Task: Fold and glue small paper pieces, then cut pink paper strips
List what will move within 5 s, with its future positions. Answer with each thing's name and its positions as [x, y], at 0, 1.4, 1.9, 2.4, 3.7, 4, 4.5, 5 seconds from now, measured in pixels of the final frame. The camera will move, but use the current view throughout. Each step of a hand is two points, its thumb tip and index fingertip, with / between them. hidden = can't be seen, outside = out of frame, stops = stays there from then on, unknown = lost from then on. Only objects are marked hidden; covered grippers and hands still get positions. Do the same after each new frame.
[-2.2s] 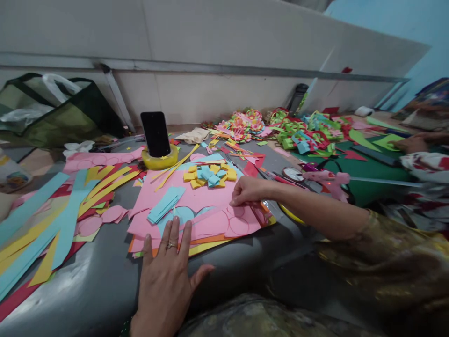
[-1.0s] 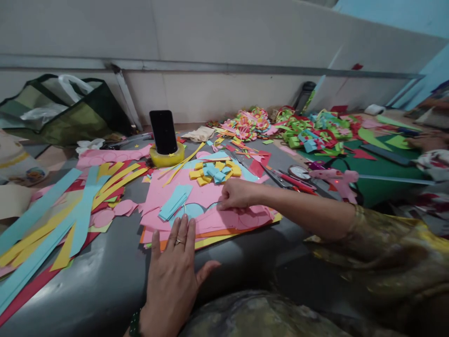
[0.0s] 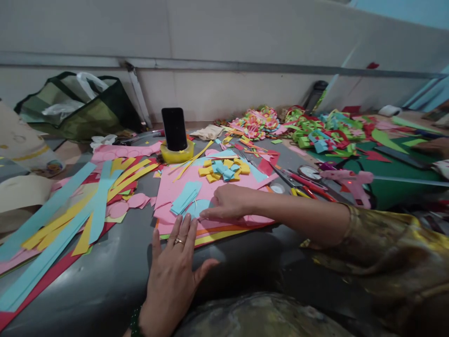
pink scalloped paper strip: [208, 225] [213, 220] [217, 215] [222, 212] [222, 211] [216, 207] [206, 213] [206, 213]
bundle of short blue paper strips: [186, 198] [186, 198] [186, 198] [186, 198] [196, 181] [197, 172] [189, 180] [189, 180]
left hand: [212, 254]/[197, 220] [212, 253]/[198, 222] [208, 255]/[199, 222] [199, 225]/[193, 216] [200, 185]/[198, 176] [210, 174]/[211, 167] [239, 248]/[253, 209] [240, 253]/[256, 216]
right hand: [200, 217]/[226, 217] [216, 210]/[237, 208] [236, 201]/[252, 203] [258, 191]/[254, 189] [246, 199]/[242, 200] [234, 195]/[228, 194] [327, 190]/[318, 192] [323, 187]/[318, 190]

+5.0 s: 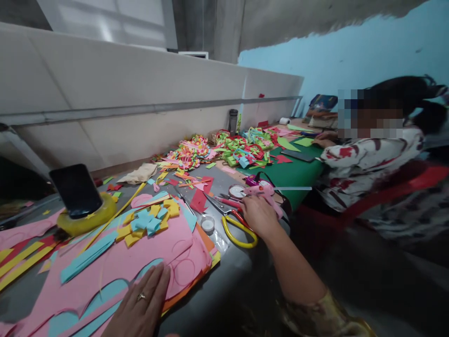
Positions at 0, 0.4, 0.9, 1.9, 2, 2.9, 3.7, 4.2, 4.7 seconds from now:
pink scalloped paper strip: [116, 300] [116, 300] [116, 300] [116, 300] [116, 300] [116, 300] [106, 296] [109, 283] [111, 282]
black and silver craft knife: [182, 198] [182, 198] [182, 198] [226, 175] [222, 174] [214, 254] [219, 255] [222, 258] [223, 259]
left hand: [170, 332]/[172, 275] [173, 323]/[171, 272] [183, 319]/[171, 269] [172, 301]/[164, 266] [160, 281]/[158, 248] [197, 301]/[180, 260] [200, 307]/[185, 258] [204, 312]/[185, 259] [204, 310]/[185, 259]
right hand: [243, 204]/[243, 206] [230, 204]/[229, 206] [189, 210]/[191, 210] [222, 201]/[222, 199] [216, 206]/[214, 205] [230, 255]/[228, 255] [235, 254]/[231, 254] [237, 257]/[235, 260] [237, 259]/[236, 263]

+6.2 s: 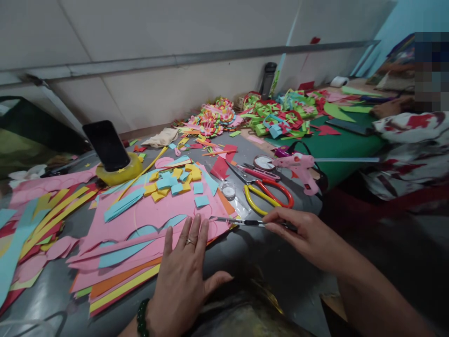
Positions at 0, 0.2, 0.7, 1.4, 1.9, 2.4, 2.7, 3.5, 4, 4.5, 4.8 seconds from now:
pink scalloped paper strip: [146, 239] [141, 242] [141, 242] [141, 242] [141, 242] [141, 242] [141, 245] [141, 250] stops
black and silver craft knife: [252, 223] [252, 221] [273, 208] [249, 234] [247, 231] [254, 228] [250, 214] [247, 226] [248, 237] [250, 234] [248, 239]
left hand: [227, 268]/[210, 222] [225, 268]/[216, 224] [222, 257]/[207, 223] [216, 252]/[206, 221] [218, 255]/[207, 220] [206, 245]/[207, 221] [206, 234]/[208, 217] [204, 256]/[199, 226] stops
right hand: [268, 224]/[265, 227] [268, 222]/[266, 224] [286, 218]/[281, 216] [266, 243]/[263, 244] [264, 238]/[261, 240] [270, 234]/[267, 234] [257, 222]/[259, 220] [247, 227]/[239, 223] [261, 247]/[252, 237] [261, 245]/[252, 235] [259, 247]/[249, 236]

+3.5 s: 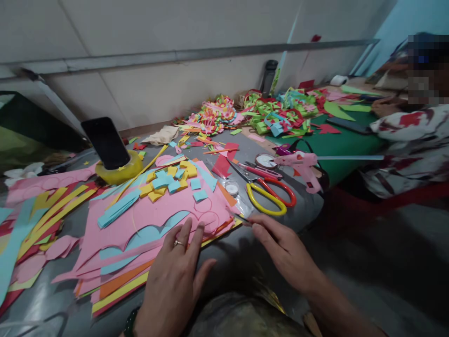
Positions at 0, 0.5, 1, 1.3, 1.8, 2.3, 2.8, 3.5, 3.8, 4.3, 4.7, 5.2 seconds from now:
black and silver craft knife: [250, 225] [251, 235] [254, 233] [252, 237] [253, 232] [249, 233] [252, 236] [254, 232] [252, 234] [257, 234] stops
left hand: [207, 255]/[202, 225] [208, 256]/[204, 226] [207, 255]/[203, 224] [211, 256]/[205, 224] [212, 258]/[206, 225] [218, 261]/[209, 224] [220, 262]/[209, 224] [231, 266]/[214, 222] [226, 271]/[211, 227] [225, 273]/[209, 227] [226, 273]/[213, 226] [219, 266]/[221, 230]
right hand: [251, 226]/[242, 221] [265, 245]/[255, 235] [266, 244]/[256, 233] [263, 245]/[252, 234] [265, 240]/[255, 232] [263, 240]/[252, 232] [265, 242]/[254, 235] [265, 237]/[255, 230] [264, 238]/[253, 230] [269, 238]/[260, 234] [268, 233]/[258, 228] [267, 235]/[257, 229]

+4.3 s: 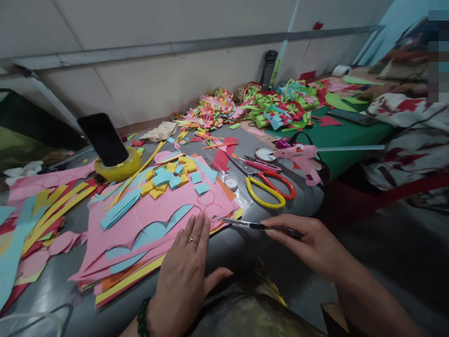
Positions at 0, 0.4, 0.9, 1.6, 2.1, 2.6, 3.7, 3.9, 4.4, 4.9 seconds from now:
black and silver craft knife: [257, 227] [256, 222] [255, 224] [254, 230] [255, 233] [250, 230] [247, 233] [246, 232] [243, 233] [243, 229]
left hand: [225, 265]/[209, 221] [226, 265]/[213, 220] [219, 258]/[221, 224] [218, 262]/[219, 224] [221, 262]/[211, 220] [220, 261]/[211, 220] [218, 267]/[206, 221] [218, 268]/[206, 221] [215, 274]/[205, 225] [223, 271]/[207, 222]
right hand: [268, 231]/[260, 227] [267, 226]/[257, 221] [266, 227]/[257, 222] [265, 236]/[256, 230] [265, 240]/[255, 234] [262, 235]/[254, 230] [257, 238]/[249, 232] [260, 239]/[252, 234] [257, 238]/[248, 233] [254, 234]/[245, 229]

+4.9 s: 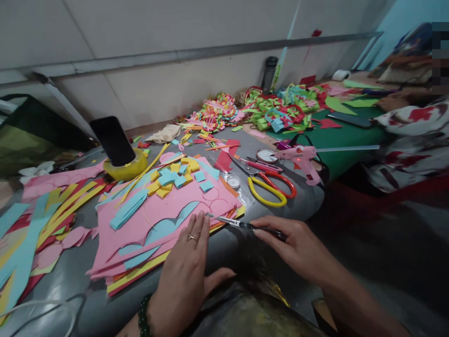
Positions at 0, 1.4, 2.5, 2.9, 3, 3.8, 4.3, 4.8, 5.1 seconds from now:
black and silver craft knife: [246, 226] [237, 225] [237, 223] [240, 221] [238, 222] [236, 228] [232, 228] [225, 231] [225, 230]
left hand: [227, 266]/[211, 219] [211, 268]/[196, 223] [212, 257]/[198, 219] [211, 256]/[201, 219] [212, 257]/[201, 219] [213, 262]/[198, 220] [205, 268]/[193, 225] [205, 269]/[192, 225] [197, 275]/[184, 231]
right hand: [257, 230]/[248, 226] [247, 230]/[239, 225] [249, 229]/[241, 224] [250, 227]/[242, 221] [248, 227]/[240, 222] [245, 232]/[238, 229] [242, 232]/[235, 229] [236, 235]/[228, 232] [234, 234]/[227, 230]

